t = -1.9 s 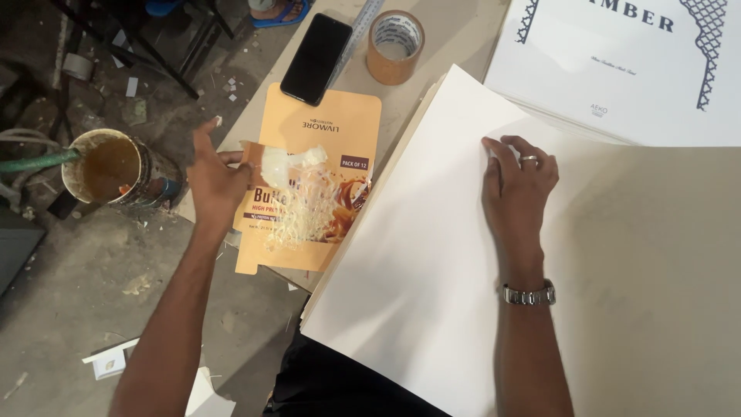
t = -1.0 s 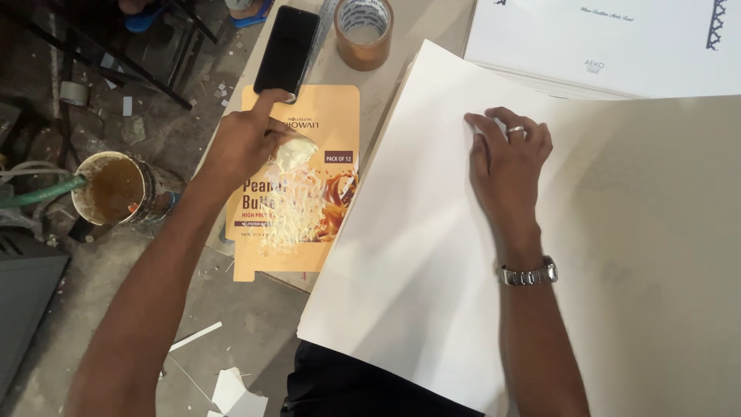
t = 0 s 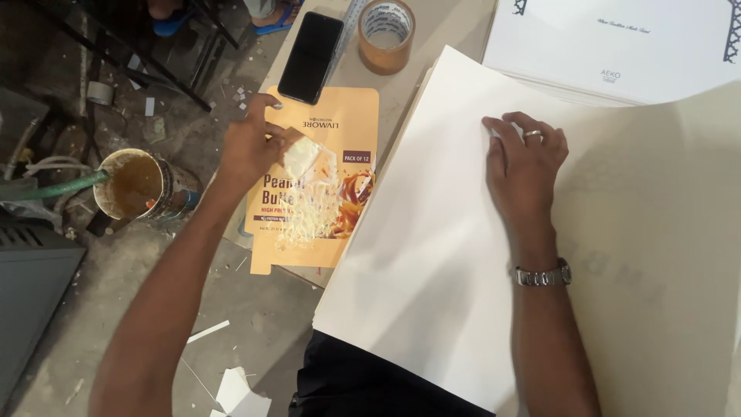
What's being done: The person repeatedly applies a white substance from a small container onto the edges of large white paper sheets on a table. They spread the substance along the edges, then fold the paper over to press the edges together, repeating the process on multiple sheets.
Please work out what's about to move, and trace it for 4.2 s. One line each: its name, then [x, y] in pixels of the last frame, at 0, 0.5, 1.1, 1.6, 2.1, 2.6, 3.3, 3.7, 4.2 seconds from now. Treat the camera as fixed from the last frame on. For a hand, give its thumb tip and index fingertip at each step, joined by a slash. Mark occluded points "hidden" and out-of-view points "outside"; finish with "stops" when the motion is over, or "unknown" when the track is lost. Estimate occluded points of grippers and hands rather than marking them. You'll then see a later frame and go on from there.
small brown card in clear plastic: [302, 155] [319, 178] [310, 179] [310, 179] [302, 193] [305, 169] stops
left hand: [279, 137]/[275, 104] [318, 161]/[325, 135] [295, 165]/[293, 134] [284, 191]/[280, 150] [288, 189]/[286, 141] [303, 156]/[305, 110] [305, 238]/[306, 206] [307, 240]/[305, 212] [280, 247]/[290, 227]
right hand: [494, 143]/[487, 123] [495, 143]/[487, 123] [494, 141]/[487, 122] [494, 140]/[487, 120] [495, 141]/[487, 121] [494, 142]/[488, 122] [494, 143]/[488, 124] [484, 148]/[500, 120] [487, 149]/[503, 117]

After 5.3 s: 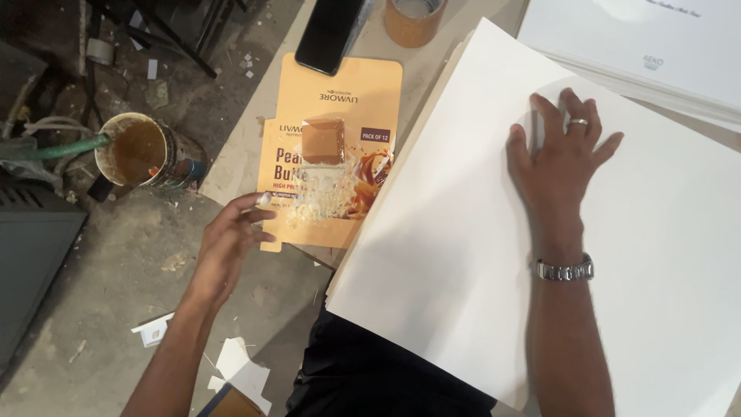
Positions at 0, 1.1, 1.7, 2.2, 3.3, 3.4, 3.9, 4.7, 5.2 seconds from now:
left hand: [253, 233]/[264, 205] [464, 40]/[477, 23] [463, 42]/[474, 32] [454, 40]/[466, 36] [457, 39]/[471, 35] [453, 50]/[467, 45] [399, 146]/[420, 139] [328, 329]/[333, 329] [316, 323]/[335, 341]
right hand: [514, 134]/[535, 102] [497, 136]/[533, 102] [497, 135]/[535, 101] [498, 135]/[536, 101] [497, 137]/[533, 102] [497, 137]/[533, 102] [498, 136]/[534, 103] [509, 143]/[547, 111] [509, 145]/[546, 114]

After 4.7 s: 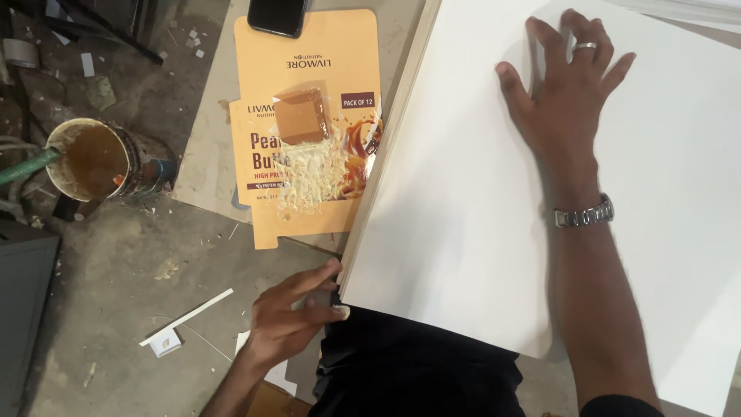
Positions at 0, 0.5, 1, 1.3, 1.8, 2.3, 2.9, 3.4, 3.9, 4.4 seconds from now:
large white paper sheet: [562, 197] [562, 197] [562, 197] [562, 197] [562, 197] [562, 197] [562, 197] [579, 200] [556, 190] outside
left hand: [338, 305]/[343, 305] [324, 301]/[348, 316] [343, 199]/[377, 162] outside [401, 20]/[425, 16] [362, 241]/[361, 216] [325, 306]/[340, 303] [431, 317]/[473, 281] [458, 336]/[496, 308] [455, 274]/[482, 240]
right hand: [498, 72]/[536, 26] [498, 74]/[535, 30] [497, 67]/[534, 20] [493, 76]/[531, 28] [489, 77]/[525, 32] [497, 80]/[534, 34] [517, 87]/[540, 51] [504, 133]/[531, 85] [496, 348]/[499, 274] outside

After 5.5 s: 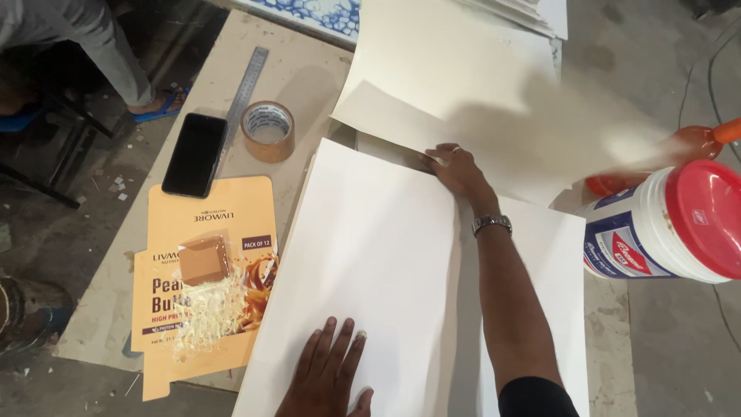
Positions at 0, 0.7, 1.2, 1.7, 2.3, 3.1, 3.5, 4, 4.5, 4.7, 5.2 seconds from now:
large white paper sheet: [486, 98] [473, 89] [490, 90] [498, 91] [350, 19] hidden hidden hidden hidden hidden hidden
left hand: [366, 389]/[357, 334] [370, 388]/[357, 340] [355, 372]/[356, 340] [358, 362]/[359, 340] [379, 386]/[370, 326] [232, 312]/[217, 283] [237, 312]/[226, 286] [221, 333]/[232, 307] [275, 230]/[290, 206] [324, 166]/[334, 147] [338, 140]/[347, 127]
right hand: [421, 157]/[428, 154] [425, 150]/[452, 133] [429, 144]/[460, 134] [430, 149]/[457, 134] [381, 234]/[377, 223] [378, 252]/[380, 227] [378, 256]/[380, 231] [372, 257]/[380, 226] stops

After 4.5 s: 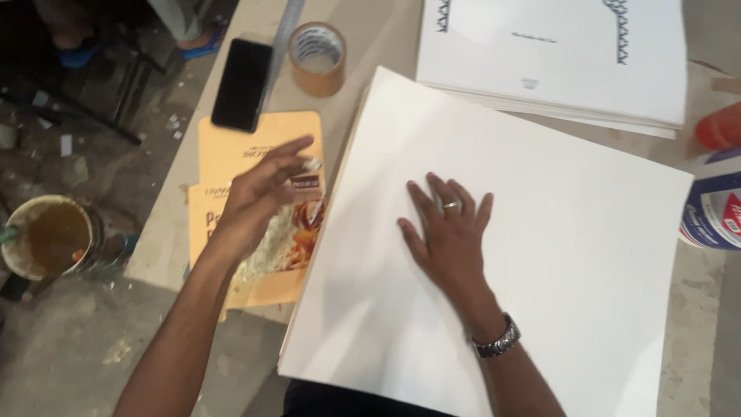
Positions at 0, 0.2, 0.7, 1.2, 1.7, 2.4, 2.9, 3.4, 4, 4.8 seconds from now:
left hand: [296, 195]/[310, 169] [350, 120]/[361, 97] [367, 89]/[378, 72] [364, 85]/[378, 70] [352, 99]/[366, 88] [348, 121]/[361, 118] [327, 198]/[342, 192] [299, 317]/[306, 314] [280, 363]/[301, 343] [263, 406]/[278, 387]

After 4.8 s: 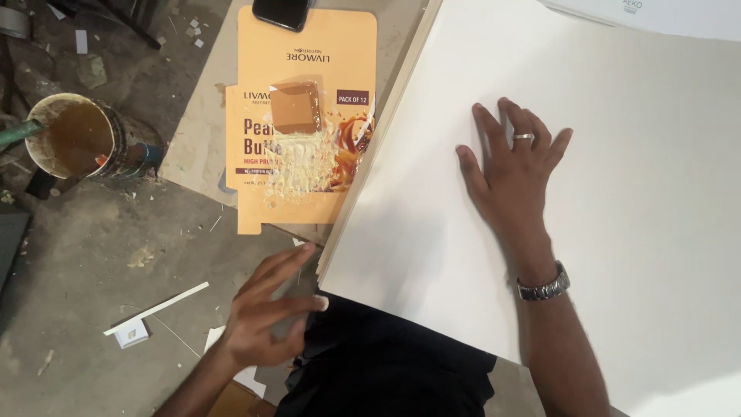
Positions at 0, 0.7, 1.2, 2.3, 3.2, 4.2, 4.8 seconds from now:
large white paper sheet: [538, 203] [538, 203] [538, 203] [538, 203] [555, 217] [651, 54] outside
left hand: [301, 314]/[320, 296] [418, 13]/outside [405, 5]/outside [334, 242]/[350, 233] [394, 313]/[430, 279] [435, 328]/[461, 315] [429, 280]/[431, 247]
right hand: [461, 152]/[479, 112] [455, 156]/[476, 113] [458, 153]/[477, 110] [452, 157]/[470, 116] [461, 184]/[469, 155] [529, 164]/[525, 128] [550, 10]/[552, 13]

